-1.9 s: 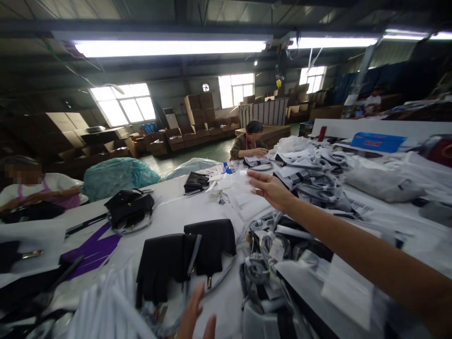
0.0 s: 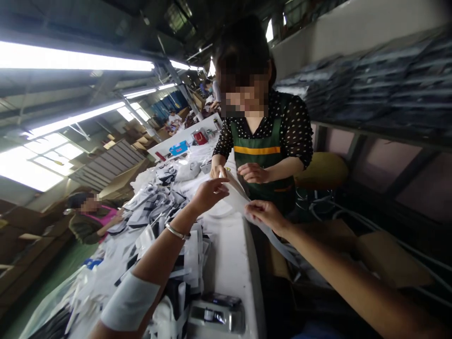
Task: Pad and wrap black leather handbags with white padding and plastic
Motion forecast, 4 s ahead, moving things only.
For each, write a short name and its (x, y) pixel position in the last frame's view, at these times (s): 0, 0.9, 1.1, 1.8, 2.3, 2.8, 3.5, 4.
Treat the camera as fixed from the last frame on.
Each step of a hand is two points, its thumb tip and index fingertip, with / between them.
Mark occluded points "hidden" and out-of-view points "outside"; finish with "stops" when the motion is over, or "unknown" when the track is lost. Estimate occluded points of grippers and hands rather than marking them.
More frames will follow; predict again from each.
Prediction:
translucent white padding strip: (239, 200) (243, 193) (246, 201) hidden hidden hidden hidden (235, 271)
left hand: (228, 193)/(229, 183) (218, 179)/(215, 169) (214, 195)/(211, 188) (224, 193)/(210, 185) (220, 189)/(205, 183) (231, 232)/(219, 225) (231, 286)/(208, 269) (244, 292)/(242, 274)
right hand: (246, 208)/(245, 212) (249, 195)/(249, 196) (248, 195)/(248, 197) (241, 191)/(241, 187) (250, 206)/(251, 204) (278, 237)/(275, 235) (286, 254)/(279, 236) (243, 296)/(236, 286)

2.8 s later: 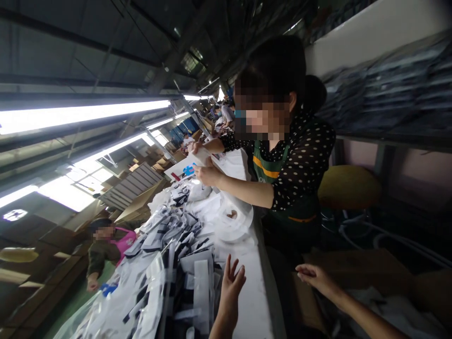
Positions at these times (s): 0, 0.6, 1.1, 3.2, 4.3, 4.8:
translucent white padding strip: hidden hidden (245, 323) outside outside outside
left hand: (242, 267)/(229, 254) outside/(217, 313) outside/(253, 328) unknown
right hand: (299, 273)/(296, 271) (311, 300)/(300, 274) outside outside outside outside

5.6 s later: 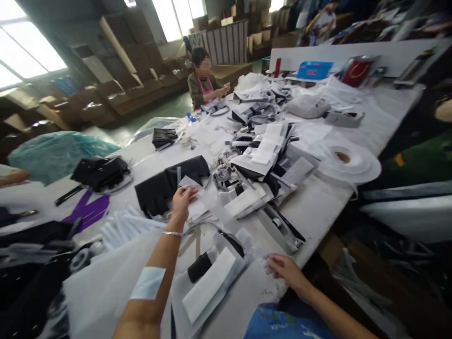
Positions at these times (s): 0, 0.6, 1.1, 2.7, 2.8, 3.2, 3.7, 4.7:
translucent white padding strip: (230, 228) (259, 250) (272, 253) hidden hidden hidden hidden hidden
left hand: (193, 187)/(192, 188) (244, 231)/(242, 238) (240, 241)/(238, 221) unknown
right hand: (268, 259)/(264, 261) (275, 266)/(273, 267) (292, 274)/(293, 262) (442, 294)/(417, 274) (451, 295)/(426, 275) outside outside outside

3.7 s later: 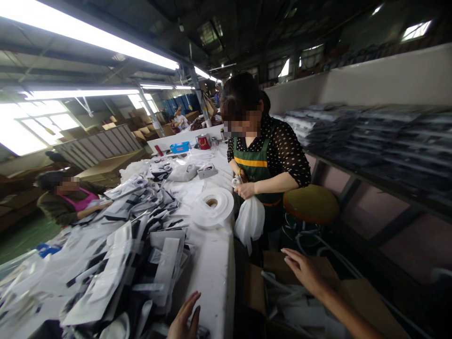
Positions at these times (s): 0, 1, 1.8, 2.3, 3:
left hand: (198, 308)/(200, 295) (206, 305)/(209, 294) (207, 307)/(211, 295) (208, 309)/(212, 297) (208, 315)/(212, 303)

